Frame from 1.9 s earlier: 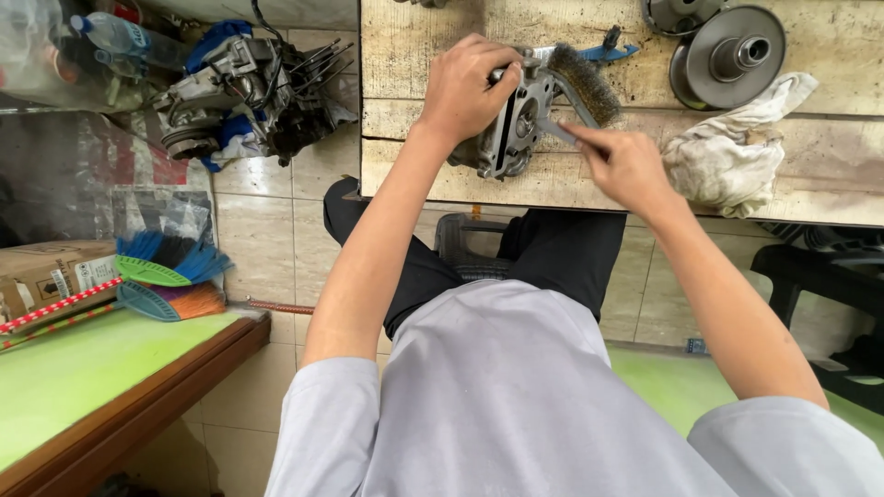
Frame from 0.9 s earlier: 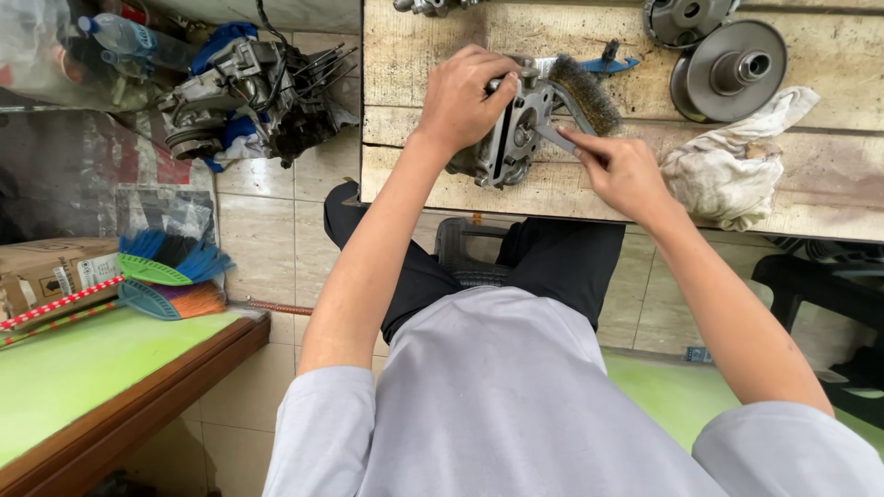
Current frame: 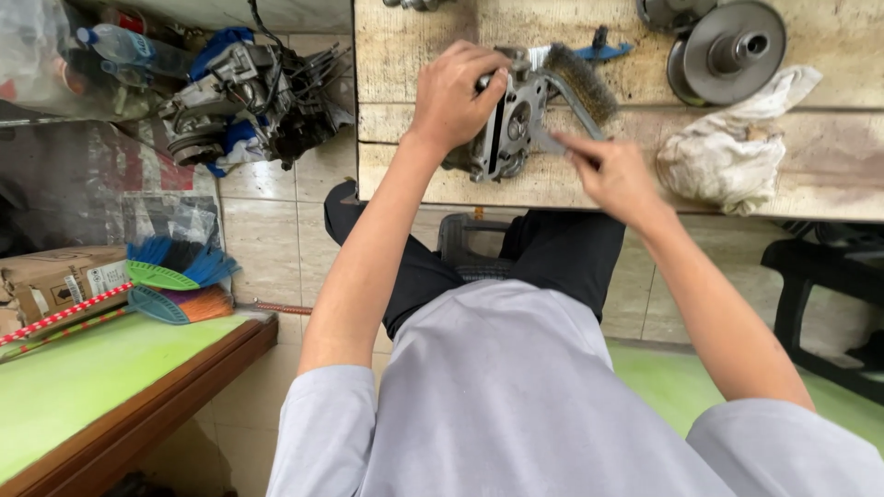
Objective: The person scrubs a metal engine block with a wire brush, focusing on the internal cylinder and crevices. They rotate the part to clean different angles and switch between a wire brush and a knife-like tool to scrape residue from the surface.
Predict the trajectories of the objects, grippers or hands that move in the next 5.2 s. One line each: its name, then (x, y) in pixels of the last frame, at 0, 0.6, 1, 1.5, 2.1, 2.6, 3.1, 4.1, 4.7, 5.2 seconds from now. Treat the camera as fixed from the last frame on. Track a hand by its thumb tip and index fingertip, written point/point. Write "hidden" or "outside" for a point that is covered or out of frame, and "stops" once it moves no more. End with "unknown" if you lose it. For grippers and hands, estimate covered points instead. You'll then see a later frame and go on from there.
metal engine cylinder head: (503, 117) (480, 123) (464, 117) (476, 124) (481, 123) (481, 125) (484, 120) (486, 117) stops
pink-handled knife: (569, 152) (578, 153) (562, 156) (542, 125) (550, 144) (551, 140) (549, 139) (548, 138) (550, 125) (547, 117)
left hand: (501, 68)/(505, 64) (436, 85)/(446, 77) (420, 100)/(422, 97) (458, 120)/(450, 124) (467, 150)/(455, 125) (469, 122)/(453, 129) (474, 114)/(456, 123) (479, 106)/(460, 114) (480, 103)/(461, 108) (485, 101)/(464, 105)
right hand: (572, 158)/(550, 139) (572, 161)/(570, 129) (559, 160)/(558, 135) (548, 135)/(526, 115) (550, 149)/(527, 125) (555, 147)/(529, 127) (556, 145)/(533, 128) (557, 142)/(539, 130) (563, 133)/(538, 113) (560, 126)/(540, 112)

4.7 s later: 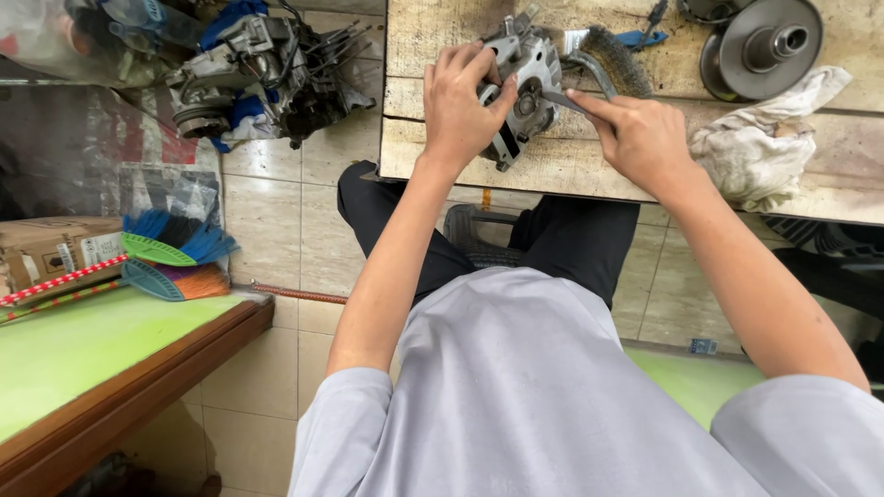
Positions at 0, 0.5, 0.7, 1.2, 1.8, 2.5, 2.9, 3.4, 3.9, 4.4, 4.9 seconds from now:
pink-handled knife: (580, 108) (578, 100) (577, 107) (573, 112) (580, 132) (587, 104) (584, 146) (576, 96) (582, 93) (586, 126) (571, 114)
left hand: (512, 81)/(492, 85) (516, 80)/(494, 82) (514, 75)/(494, 78) (513, 77)/(502, 62) (512, 71)/(495, 57) (520, 64)/(501, 66) (517, 65)/(498, 69) (516, 67)/(495, 71) (515, 67)/(493, 71) (517, 73)/(496, 78) (508, 86)/(486, 97)
right hand: (593, 117)/(569, 95) (590, 110)/(571, 95) (600, 120)/(568, 101) (589, 123)/(560, 102) (583, 132)/(572, 104) (591, 114)/(574, 88) (587, 157)/(572, 138) (588, 114)/(561, 88) (590, 108)/(569, 83) (586, 131)/(569, 109) (577, 130)/(562, 102)

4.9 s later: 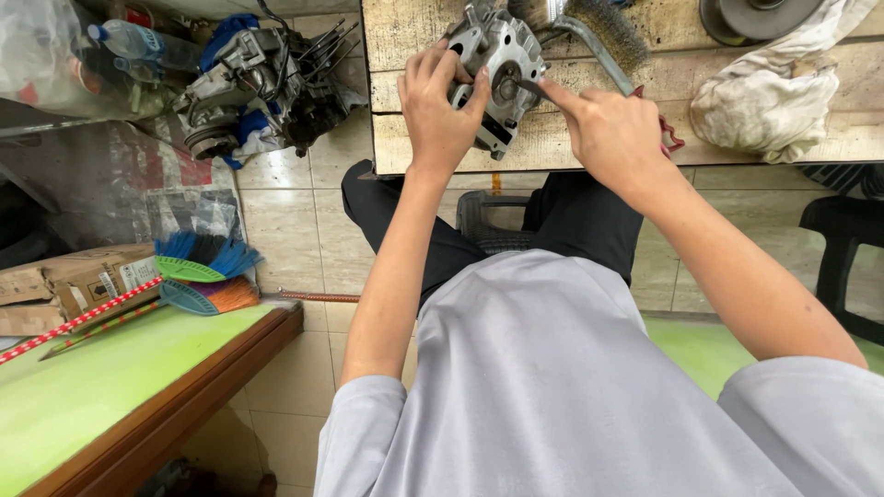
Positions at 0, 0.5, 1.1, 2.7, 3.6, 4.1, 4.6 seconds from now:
metal engine cylinder head: (497, 79) (495, 88) (494, 89) (488, 90) (485, 94) (487, 86) (473, 81)
pink-handled knife: (547, 94) (551, 130) (579, 78) (579, 96) stops
blue-handled paintbrush: (562, 7) (562, 7) (562, 7) hidden (577, 73) (563, 58) hidden
left hand: (485, 73)/(465, 87) (485, 98)/(467, 108) (484, 98)/(465, 114) (477, 98)/(463, 114) (478, 101)/(463, 119) (470, 84)/(455, 100) (448, 70)/(431, 89)
right hand: (560, 108)/(542, 82) (558, 143)/(540, 112) (581, 82)/(591, 77) unknown

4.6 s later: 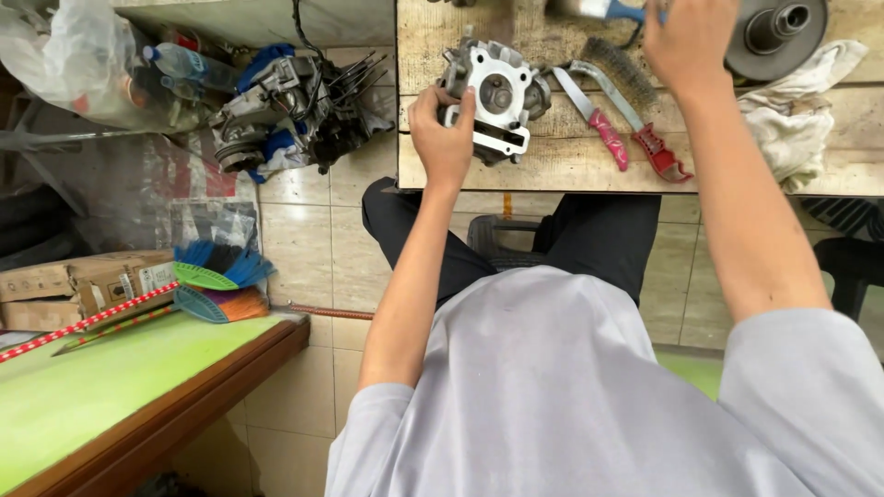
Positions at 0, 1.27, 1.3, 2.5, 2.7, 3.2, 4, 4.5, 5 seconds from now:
metal engine cylinder head: (493, 101) (473, 109) (474, 109) (477, 116) (477, 116) (476, 113) (476, 137) (493, 131) (490, 134)
red-handled wire brush: (631, 113) (598, 114) (586, 119) (515, 136) (505, 149) (492, 125) (529, 191) (539, 186) (496, 139)
left hand: (471, 90)/(453, 107) (462, 131)/(446, 138) (462, 132)/(446, 138) (458, 139)/(450, 142) (459, 141)/(449, 143) (462, 140)/(450, 142) (432, 163)/(414, 143) (428, 131)/(419, 109) (433, 111)/(438, 94)

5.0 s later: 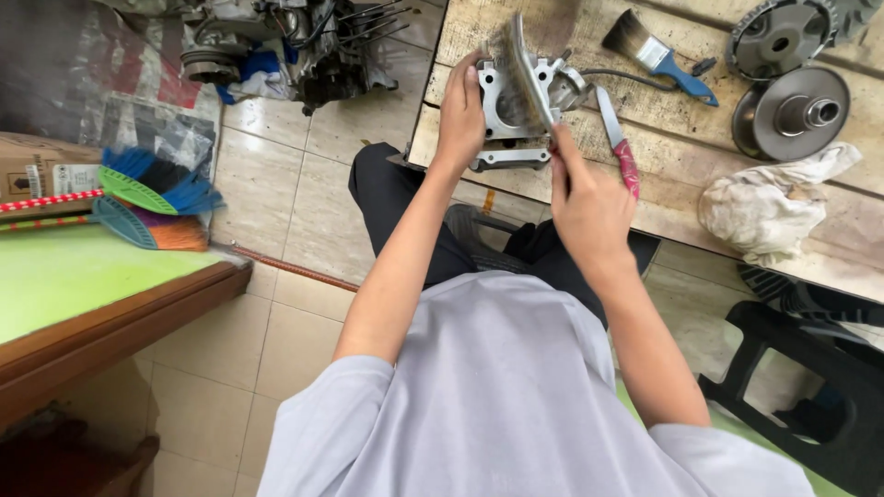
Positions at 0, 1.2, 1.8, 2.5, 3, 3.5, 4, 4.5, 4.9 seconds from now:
metal engine cylinder head: (521, 110) (517, 101) (513, 99) (516, 102) (515, 96) (515, 94) (526, 92) (531, 99) (530, 100)
red-handled wire brush: (546, 115) (533, 123) (540, 137) (552, 159) (541, 120) (564, 106) (615, 152) (576, 134) (592, 163)
left hand: (473, 66)/(479, 50) (466, 58)/(473, 46) (463, 59)/(469, 44) (467, 61)/(474, 49) (465, 61)/(471, 49) (467, 52)/(470, 38) (490, 66)/(481, 57) (476, 80)/(484, 62) (473, 79)/(482, 60)
right hand: (564, 173)/(566, 142) (555, 184)/(545, 137) (562, 197)/(549, 148) (584, 208)/(560, 153) (563, 190)/(552, 129) (567, 150)/(582, 95) (624, 210)/(645, 158) (583, 183)/(604, 165) (603, 206)/(622, 185)

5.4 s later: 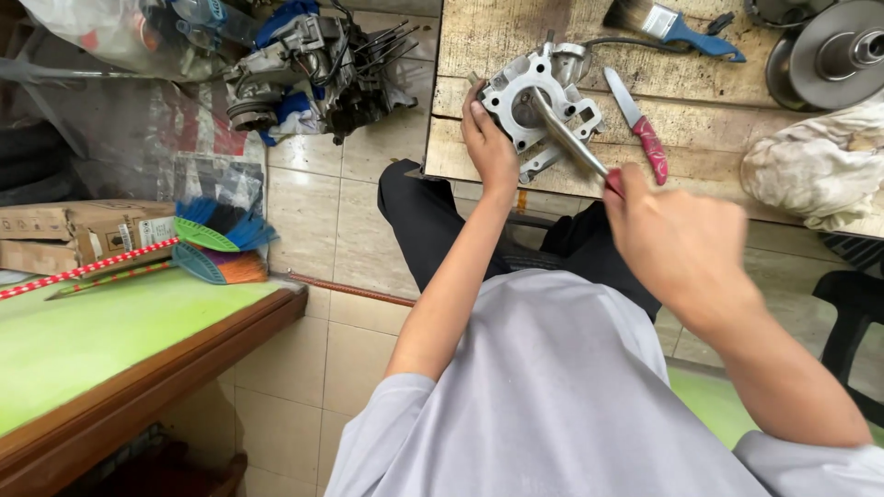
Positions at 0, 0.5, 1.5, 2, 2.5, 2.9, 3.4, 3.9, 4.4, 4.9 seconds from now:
red-handled wire brush: (587, 157) (564, 132) (584, 138) (565, 122) (575, 134) (592, 141) (589, 122) (603, 139) (611, 93) (695, 109)
left hand: (474, 100)/(484, 79) (474, 100)/(485, 79) (471, 97)/(478, 75) (472, 97)/(475, 81) (473, 97)/(479, 79) (477, 94)/(481, 77) (477, 95)/(481, 79) (475, 99)/(481, 81) (517, 89)/(495, 59) (531, 95)/(513, 62)
right hand: (601, 189)/(624, 173) (581, 173)/(600, 159) (608, 178)/(614, 132) (581, 171)/(580, 135) (591, 174)/(611, 161) (611, 180)/(626, 159) (606, 160)/(601, 128) (617, 177)/(613, 143) (619, 135)/(622, 101) (701, 153)/(719, 138)

